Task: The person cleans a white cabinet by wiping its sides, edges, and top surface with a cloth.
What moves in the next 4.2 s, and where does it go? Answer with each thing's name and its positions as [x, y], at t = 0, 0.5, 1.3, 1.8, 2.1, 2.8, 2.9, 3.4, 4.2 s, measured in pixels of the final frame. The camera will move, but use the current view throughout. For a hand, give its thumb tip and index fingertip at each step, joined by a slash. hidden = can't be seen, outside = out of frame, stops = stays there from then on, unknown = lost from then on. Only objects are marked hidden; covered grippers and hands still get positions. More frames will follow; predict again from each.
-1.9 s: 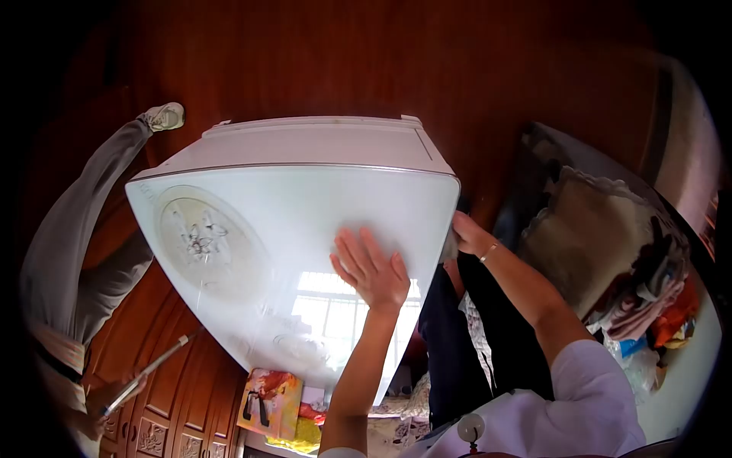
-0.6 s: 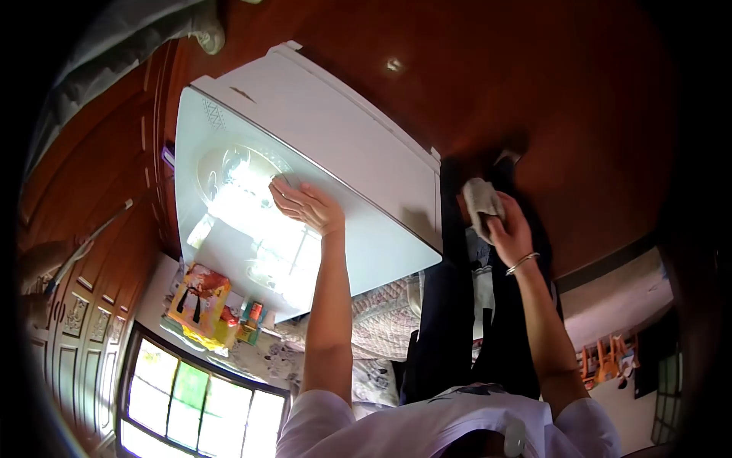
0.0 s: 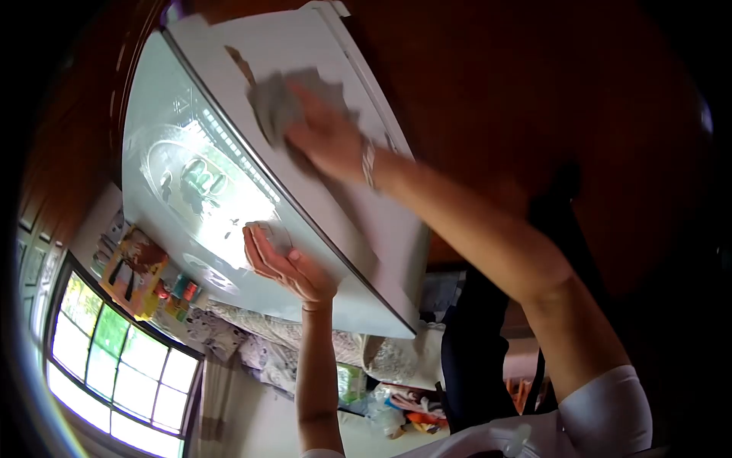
grey cleaning cloth: [292, 105] [380, 214] [332, 181] [286, 151] [302, 118] [265, 112] [267, 101] [208, 53] [406, 297]
left hand: [289, 250]/[253, 227] [283, 255]/[251, 232] [284, 255]/[254, 237] [283, 254]/[255, 237] [282, 257]/[255, 238] [285, 255]/[257, 236] [285, 257]/[256, 239] [283, 255]/[255, 237] [292, 274]/[280, 266]
right hand: [290, 130]/[283, 99] [395, 243]/[366, 230] [206, 86]/[174, 68] [268, 143]/[215, 112] [312, 145]/[258, 121] [285, 111]/[247, 94] [278, 102]/[237, 87] [198, 41]/[176, 37] [405, 271]/[381, 288]

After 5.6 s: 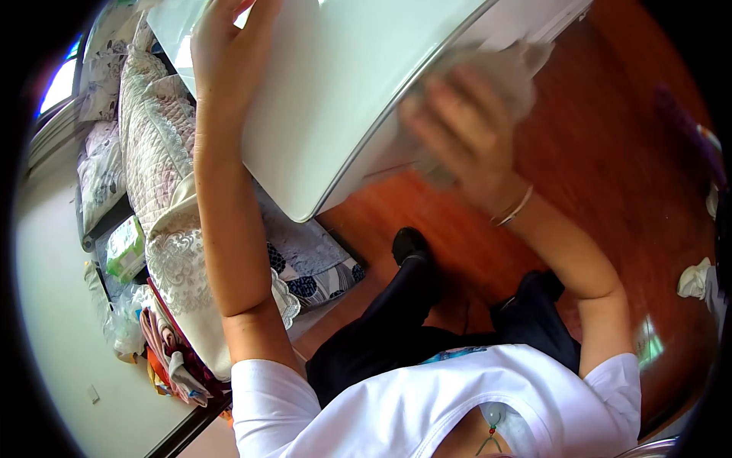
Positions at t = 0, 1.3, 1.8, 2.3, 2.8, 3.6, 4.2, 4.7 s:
grey cleaning cloth: [480, 92] [456, 130] [522, 145] [466, 100] [539, 28] outside outside hidden
left hand: outside [225, 7]/outside unknown
right hand: [423, 130]/[404, 105] [427, 162]/[425, 148] [506, 184]/[507, 125] [433, 184]/[437, 138] [474, 91]/[492, 78] [535, 10]/outside outside unknown

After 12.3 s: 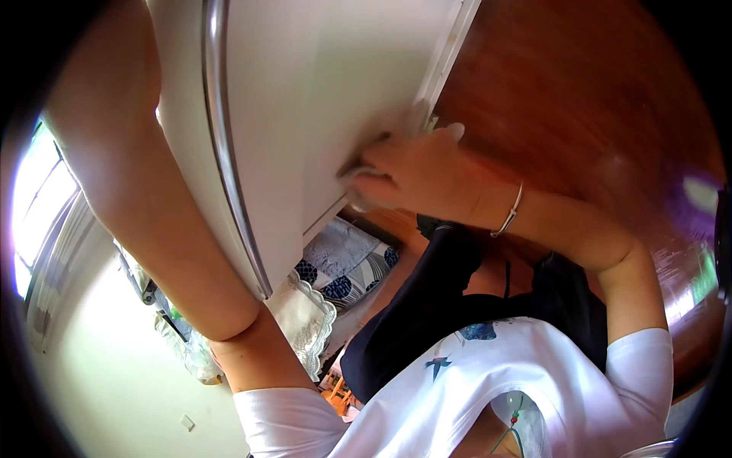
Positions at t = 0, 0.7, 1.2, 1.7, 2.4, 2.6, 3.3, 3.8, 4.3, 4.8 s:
grey cleaning cloth: [366, 177] [370, 177] [404, 100] [356, 197] [427, 118] [490, 39] [385, 158] [402, 130] [363, 147] outside
right hand: [360, 185]/[382, 173] [354, 179]/[381, 179] [404, 83]/[408, 80] [355, 190]/[360, 173] [430, 115]/[430, 103] outside [378, 176]/[383, 160] [392, 138]/[407, 121] [370, 215]/[361, 191] outside

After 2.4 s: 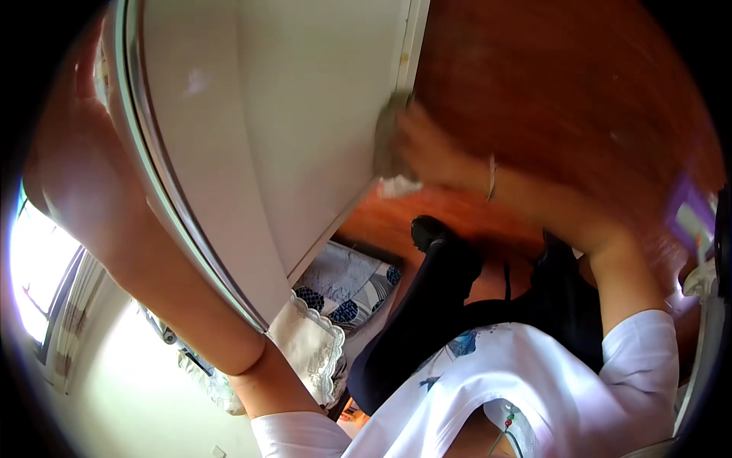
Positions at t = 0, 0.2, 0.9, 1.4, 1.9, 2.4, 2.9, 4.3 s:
grey cleaning cloth: [395, 143] [438, 51] [354, 193] [365, 164] [324, 192] [267, 34] [289, 67] [352, 195]
right hand: [396, 140]/[394, 127] outside [350, 210]/[353, 194] [357, 172]/[368, 154] [339, 250]/[329, 230] [271, 62]/[277, 23] [304, 167]/[298, 140] [340, 248]/[318, 246]

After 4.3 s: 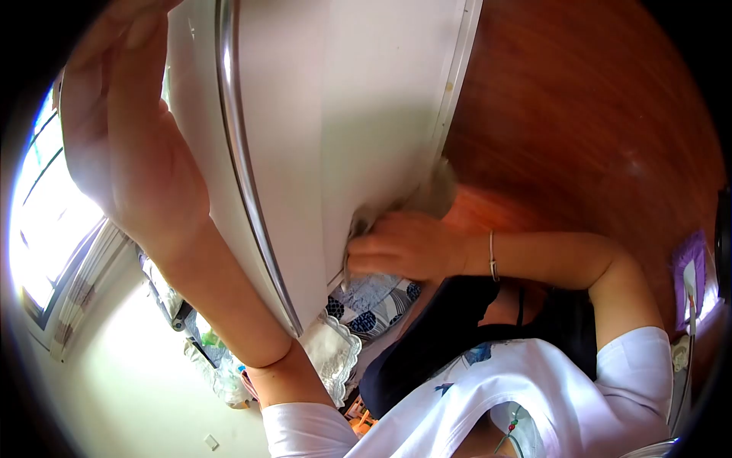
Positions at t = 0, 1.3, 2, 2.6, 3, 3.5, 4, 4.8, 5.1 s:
grey cleaning cloth: [395, 218] [362, 119] [440, 108] [449, 142] [450, 148] [431, 106] [435, 86] [463, 143] [462, 113]
right hand: [377, 265]/[358, 262] [366, 172]/[355, 154] [417, 164]/[412, 127] [403, 197]/[389, 148] [403, 200]/[401, 146] [411, 164]/[414, 110] [414, 134]/[420, 79] [446, 176]/[438, 131] [475, 126]/[454, 89]

